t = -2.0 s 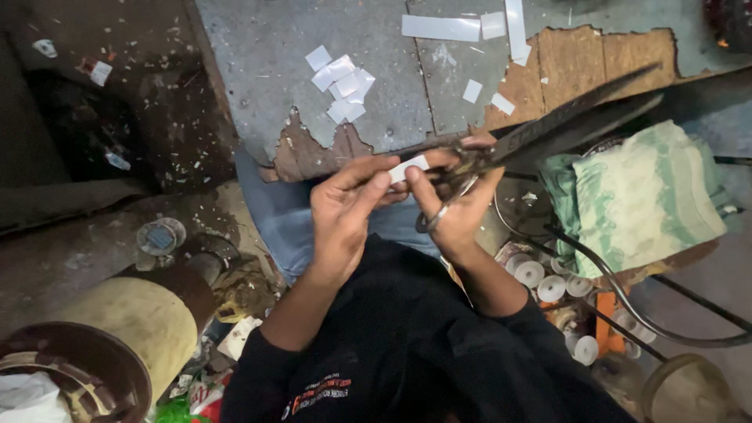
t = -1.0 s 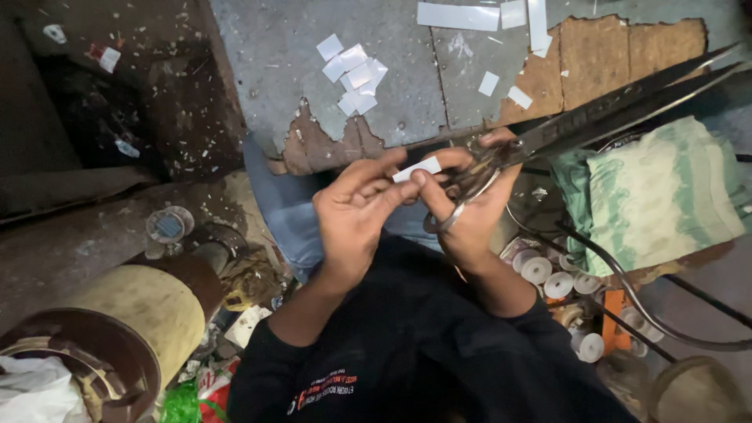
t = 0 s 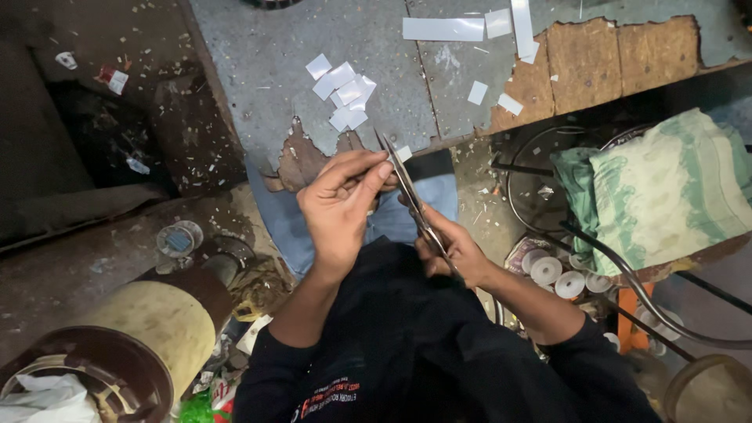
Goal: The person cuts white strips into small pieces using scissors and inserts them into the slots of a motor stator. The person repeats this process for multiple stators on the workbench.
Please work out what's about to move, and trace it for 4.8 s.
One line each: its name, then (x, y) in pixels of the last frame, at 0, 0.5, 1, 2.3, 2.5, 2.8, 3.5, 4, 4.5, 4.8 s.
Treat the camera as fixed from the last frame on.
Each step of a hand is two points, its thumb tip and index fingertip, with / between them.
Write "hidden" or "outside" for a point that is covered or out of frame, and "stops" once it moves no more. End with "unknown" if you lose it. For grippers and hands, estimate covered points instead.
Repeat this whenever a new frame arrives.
large metal scissors: (414, 202) (414, 194) (558, 53) (545, 2) stops
black stator with copper windings and shaft: hidden hidden hidden outside outside outside outside outside (320, 153) (305, 143)
short white strip piece: (391, 159) (389, 161) hidden (407, 186) (404, 182) (464, 161) (513, 173) (543, 182) (425, 178) (312, 133)
left hand: (384, 170)/(381, 154) (382, 170)/(378, 155) (376, 399)/(372, 397) (396, 194)/(389, 184) (405, 183)/(396, 175) (383, 105)/(376, 88) outside outside (323, 135)/(285, 103) (326, 145)/(294, 117)
right hand: (416, 268)/(406, 199) (416, 254)/(412, 195) (530, 97)/(572, 38) (421, 187)/(418, 171) (418, 192)/(415, 173) (469, 173)/(483, 152) (519, 182)/(533, 170) (544, 196)/(561, 186) (432, 186)/(442, 175) (328, 145)/(328, 128)

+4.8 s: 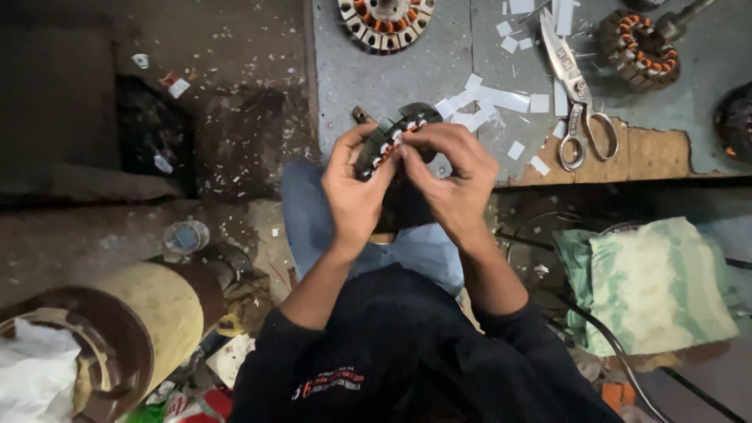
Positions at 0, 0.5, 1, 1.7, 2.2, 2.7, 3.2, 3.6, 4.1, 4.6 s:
black stator with copper windings and shaft: (396, 141) (390, 136) (388, 138) (396, 141) (399, 144) (397, 141) (397, 141) (402, 145) (413, 138) (413, 138)
small white insulation piece: (463, 144) (463, 144) (463, 144) (463, 144) (463, 144) (463, 144) (463, 144) (463, 144) (461, 158) (422, 201)
left hand: (393, 154)/(374, 127) (393, 157)/(377, 126) (395, 159)/(356, 126) (396, 158)/(362, 130) (395, 157)/(363, 130) (394, 164)/(377, 126) (382, 145)/(369, 123) (389, 143)/(376, 121) (416, 213)/(411, 203) (407, 206)/(407, 197)
right hand: (405, 150)/(413, 135) (395, 143)/(401, 130) (385, 154)/(367, 62) (392, 146)/(387, 87) (392, 142)/(402, 91) (394, 146)/(414, 100) (492, 118)/(492, 105) (456, 165)/(462, 152) (466, 164)/(470, 153) (443, 219)/(446, 204)

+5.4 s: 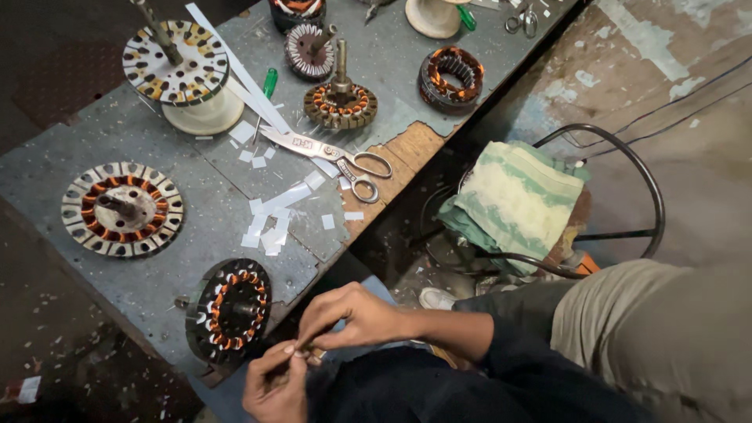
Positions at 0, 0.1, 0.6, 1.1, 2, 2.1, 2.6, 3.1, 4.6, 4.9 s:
black stator with copper windings and shaft: (230, 309) (230, 309) (230, 309) (213, 310) (214, 315) (217, 308) (214, 315) (212, 316) (217, 314) (220, 318)
small white insulation piece: (295, 350) (291, 353) (265, 317) (204, 320) hidden hidden hidden hidden hidden hidden
small white insulation piece: hidden hidden hidden hidden hidden hidden hidden hidden (253, 359) (213, 328)
left hand: (299, 350)/(288, 349) (297, 351)/(285, 351) (203, 358)/(182, 353) (204, 339)/(198, 321) (210, 324)/(195, 316) (215, 320)/(199, 315) (205, 323)/(187, 306) (203, 317)/(185, 307) (257, 369)/(250, 361) (193, 357)/(185, 339)
right hand: (315, 348)/(299, 342) (319, 356)/(297, 349) (284, 306)/(277, 297) (229, 313)/(217, 305) (205, 332)/(160, 295) (211, 321)/(173, 289) (209, 277)/(184, 244) (268, 231)/(263, 221) (272, 360)/(252, 356) (232, 330)/(217, 324)

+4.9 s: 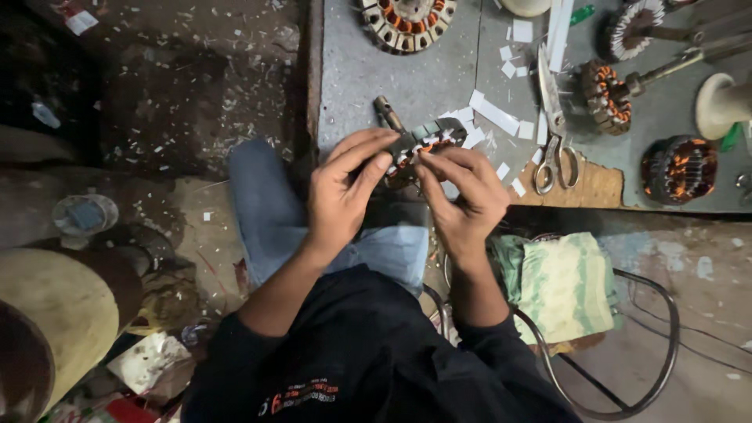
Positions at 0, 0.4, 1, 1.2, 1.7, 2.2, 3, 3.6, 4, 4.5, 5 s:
black stator with copper windings and shaft: (421, 148) (419, 142) (415, 143) (423, 154) (435, 174) (435, 163) (409, 137) (420, 135) stops
small white insulation piece: hidden hidden hidden hidden hidden hidden (464, 86) (469, 179) (421, 184) (395, 200) hidden
left hand: (388, 155)/(391, 134) (390, 149)/(398, 131) (399, 155)/(398, 124) (409, 167)/(396, 132) (421, 188)/(412, 163) (415, 177)/(411, 133) (409, 130)/(400, 104) (433, 185)/(426, 162) (409, 194)/(409, 182) (374, 205)/(370, 195) (355, 155)/(352, 139)
right hand: (421, 167)/(431, 152) (418, 152)/(426, 140) (412, 152)/(443, 118) (415, 167)/(442, 84) (440, 184)/(477, 146) (449, 177)/(479, 124) (466, 97)/(469, 71) (475, 177)/(482, 170) (430, 200)/(434, 185) (429, 231)/(430, 209) (441, 197)/(453, 186)

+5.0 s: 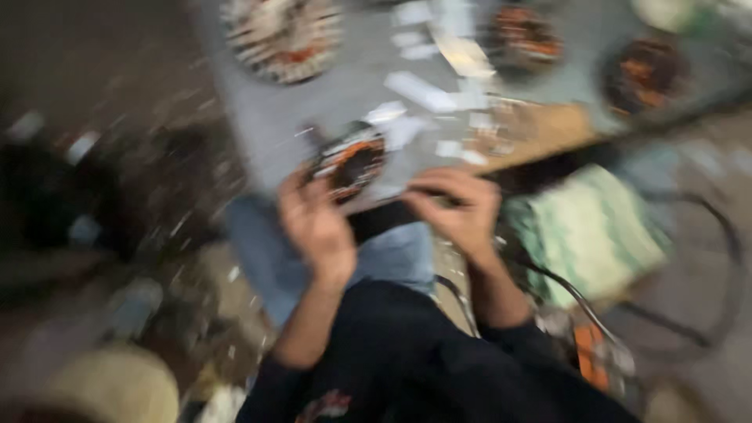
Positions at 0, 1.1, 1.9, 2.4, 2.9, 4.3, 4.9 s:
black stator with copper windings and shaft: (348, 162) (380, 179) (350, 162) (365, 146) (365, 146) (365, 146) (358, 146)
small white insulation piece: hidden hidden hidden hidden (421, 121) (403, 183) (370, 138)
left hand: (314, 183)/(310, 168) (377, 196)/(365, 177) (318, 163)/(308, 137) (273, 172)/(241, 145) (308, 191)/(278, 166) (347, 189)/(321, 177) (350, 171)/(343, 149)
right hand: (407, 195)/(414, 181) (385, 191)/(387, 126) (443, 137)/(445, 123) (449, 124)/(447, 104) (429, 127)/(425, 109) (412, 189)/(414, 174) (377, 145)/(381, 137)

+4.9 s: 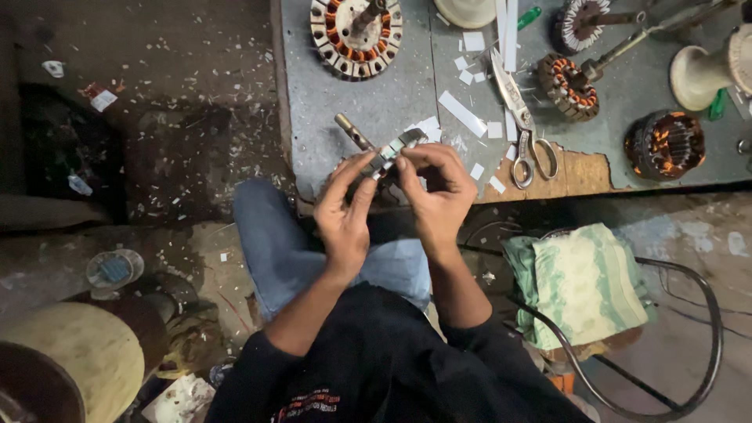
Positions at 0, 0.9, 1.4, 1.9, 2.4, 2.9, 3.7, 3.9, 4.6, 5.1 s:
black stator with copper windings and shaft: (389, 156) (400, 186) (406, 187) (401, 169) (394, 160) (383, 156) (381, 168) (381, 168) (381, 168) (402, 165)
small white insulation piece: hidden hidden hidden hidden hidden hidden (435, 198) (393, 217) (371, 229) (451, 206)
left hand: (372, 180)/(369, 158) (386, 202)/(389, 179) (386, 205)/(386, 182) (375, 186)/(377, 161) (396, 146)/(387, 129) (378, 142)/(369, 124) (369, 220)/(369, 204) (381, 225)/(380, 211) (354, 228)/(351, 224) (360, 175)/(358, 150)
right hand: (402, 160)/(407, 153) (404, 202)/(436, 136) (407, 193)/(451, 156) (402, 179)/(439, 138) (416, 136)/(430, 120) (478, 133)/(475, 122) (440, 202)/(438, 194) (415, 233)/(415, 218) (407, 258)/(400, 240) (454, 214)/(464, 206)

